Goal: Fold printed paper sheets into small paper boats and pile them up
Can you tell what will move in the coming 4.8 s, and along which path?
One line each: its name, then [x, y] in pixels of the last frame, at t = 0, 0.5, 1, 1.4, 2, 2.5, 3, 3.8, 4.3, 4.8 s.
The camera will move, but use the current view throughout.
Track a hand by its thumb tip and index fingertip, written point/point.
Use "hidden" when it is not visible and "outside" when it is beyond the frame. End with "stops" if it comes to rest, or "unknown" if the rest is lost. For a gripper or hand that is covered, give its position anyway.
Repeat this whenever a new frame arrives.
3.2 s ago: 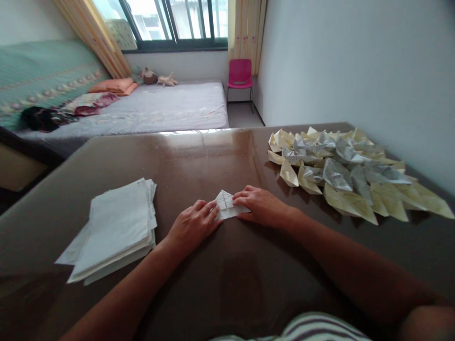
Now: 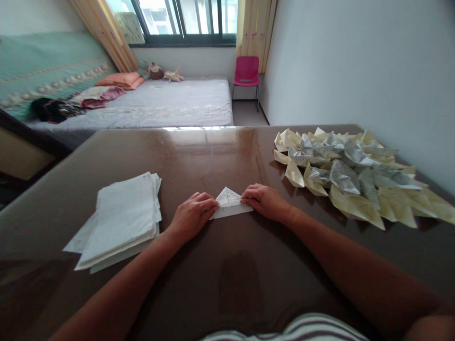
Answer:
white printed paper being folded: [230, 204] [229, 204] [231, 201] [230, 200] [229, 203] [228, 203] [226, 200] [222, 197] [226, 198] [228, 196]
left hand: [217, 207]/[218, 209] [215, 202]/[218, 198] [232, 221]/[236, 205] [230, 220]/[236, 205] [217, 217]/[218, 208] [215, 210]/[209, 214] [216, 210]/[212, 210] [213, 205]/[215, 197] [216, 211]/[221, 208] [213, 198]/[216, 196]
right hand: [243, 200]/[243, 202] [243, 198]/[246, 198] [242, 198]/[245, 197] [243, 206]/[237, 202] [257, 215]/[248, 200] [237, 204]/[242, 199] [239, 201]/[242, 201] [238, 199]/[237, 199] [242, 205]/[241, 207] [244, 193]/[245, 195]

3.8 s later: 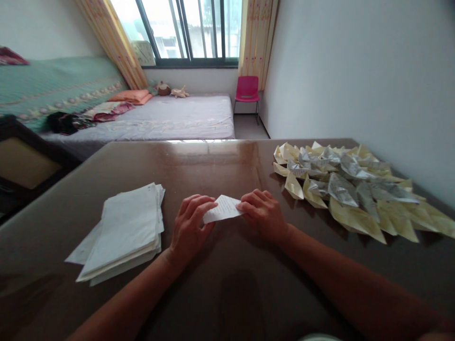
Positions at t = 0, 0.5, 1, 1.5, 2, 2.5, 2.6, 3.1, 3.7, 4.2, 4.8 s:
white printed paper being folded: [224, 208] [228, 210] [229, 207] [229, 207] [229, 206] [230, 207] [230, 207] [229, 207] [237, 210] [233, 209] [233, 209]
left hand: [216, 216]/[218, 208] [218, 222]/[222, 220] [215, 209]/[218, 207] [215, 212]/[220, 204] [220, 224]/[231, 212] [216, 224]/[225, 214] [212, 225]/[220, 216] [210, 222]/[215, 219] [234, 213]/[236, 208] [233, 221]/[236, 216] [234, 220]/[238, 214]
right hand: [240, 211]/[238, 210] [244, 217]/[242, 218] [245, 205]/[246, 207] [243, 206]/[247, 207] [243, 209]/[239, 206] [251, 220]/[245, 213] [253, 220]/[248, 216] [246, 209]/[248, 205] [248, 210]/[246, 212] [246, 216]/[248, 207] [248, 214]/[248, 208]

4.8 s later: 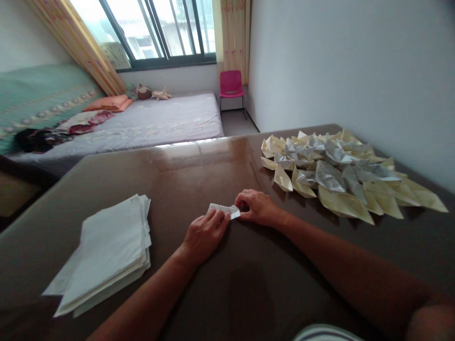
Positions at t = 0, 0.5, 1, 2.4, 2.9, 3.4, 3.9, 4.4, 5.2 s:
white printed paper being folded: [223, 211] [224, 210] [224, 211] [226, 212] [223, 200] [229, 207] [231, 218] stops
left hand: [225, 223]/[229, 216] [226, 223]/[230, 213] [226, 221]/[230, 215] [227, 217]/[228, 208] [226, 217]/[229, 211] [225, 221]/[230, 221] [217, 227]/[224, 230] [231, 215]/[229, 207] [227, 213]/[229, 206]
right hand: [239, 215]/[239, 208] [240, 214]/[240, 206] [238, 215]/[234, 215] [233, 213]/[231, 209] [236, 202]/[240, 207] [235, 202]/[241, 214] [238, 195]/[235, 191] [237, 201]/[230, 201] [235, 207]/[233, 204]

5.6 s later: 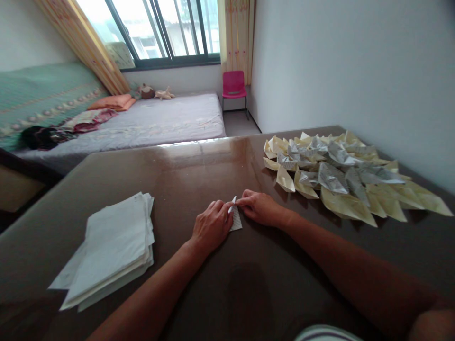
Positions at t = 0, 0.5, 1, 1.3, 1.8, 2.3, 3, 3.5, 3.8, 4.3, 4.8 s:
white printed paper being folded: [234, 216] [235, 214] [232, 209] [223, 206] [223, 207] [227, 209] [228, 210] [225, 200] stops
left hand: [231, 214]/[234, 204] [237, 220]/[238, 206] [227, 219]/[235, 208] [222, 208]/[217, 220] [224, 208]/[217, 219] [224, 210]/[223, 220] [226, 211]/[226, 219] [210, 201]/[218, 204] [215, 203]/[221, 205] [217, 205]/[217, 211] [218, 205]/[215, 214]
right hand: [242, 209]/[233, 208] [245, 200]/[233, 199] [242, 206]/[232, 202] [239, 201]/[238, 202] [236, 205]/[241, 207] [238, 202]/[236, 213] [238, 210]/[236, 218] [241, 201]/[242, 208] [240, 201]/[242, 207] [238, 202]/[245, 208] [238, 199]/[250, 206]

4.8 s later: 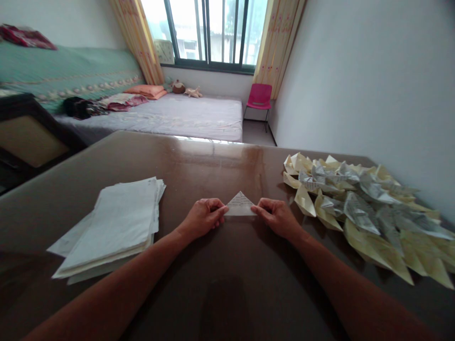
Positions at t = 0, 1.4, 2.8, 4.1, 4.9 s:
white printed paper being folded: [240, 206] [237, 217] [240, 223] [231, 226] [239, 218]
left hand: [231, 208]/[225, 217] [238, 221]/[243, 205] [234, 220]/[238, 208] [224, 218]/[228, 213] [231, 224]/[234, 224]
right hand: [253, 208]/[263, 219] [236, 229]/[241, 214] [245, 221]/[246, 216] [244, 231]/[241, 230] [251, 226]/[246, 223]

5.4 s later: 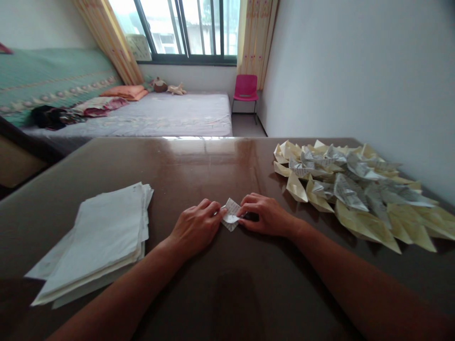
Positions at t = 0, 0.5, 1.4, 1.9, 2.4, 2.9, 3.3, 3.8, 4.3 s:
white printed paper being folded: [230, 214] [238, 219] [238, 219] [236, 221] [233, 218] stops
left hand: [222, 220]/[228, 213] [226, 224]/[235, 218] [224, 220]/[222, 222] [231, 230]/[232, 228] [227, 227]/[227, 226] [224, 221]/[225, 218] [222, 217]/[222, 219] [221, 216]/[222, 210] [221, 225]/[234, 215]
right hand: [241, 223]/[240, 219] [242, 204]/[239, 207] [253, 191]/[244, 188] [247, 228]/[240, 224] [245, 223]/[240, 221] [239, 212]/[241, 213] [240, 210]/[238, 213] [236, 208]/[241, 211] [237, 210]/[239, 207]

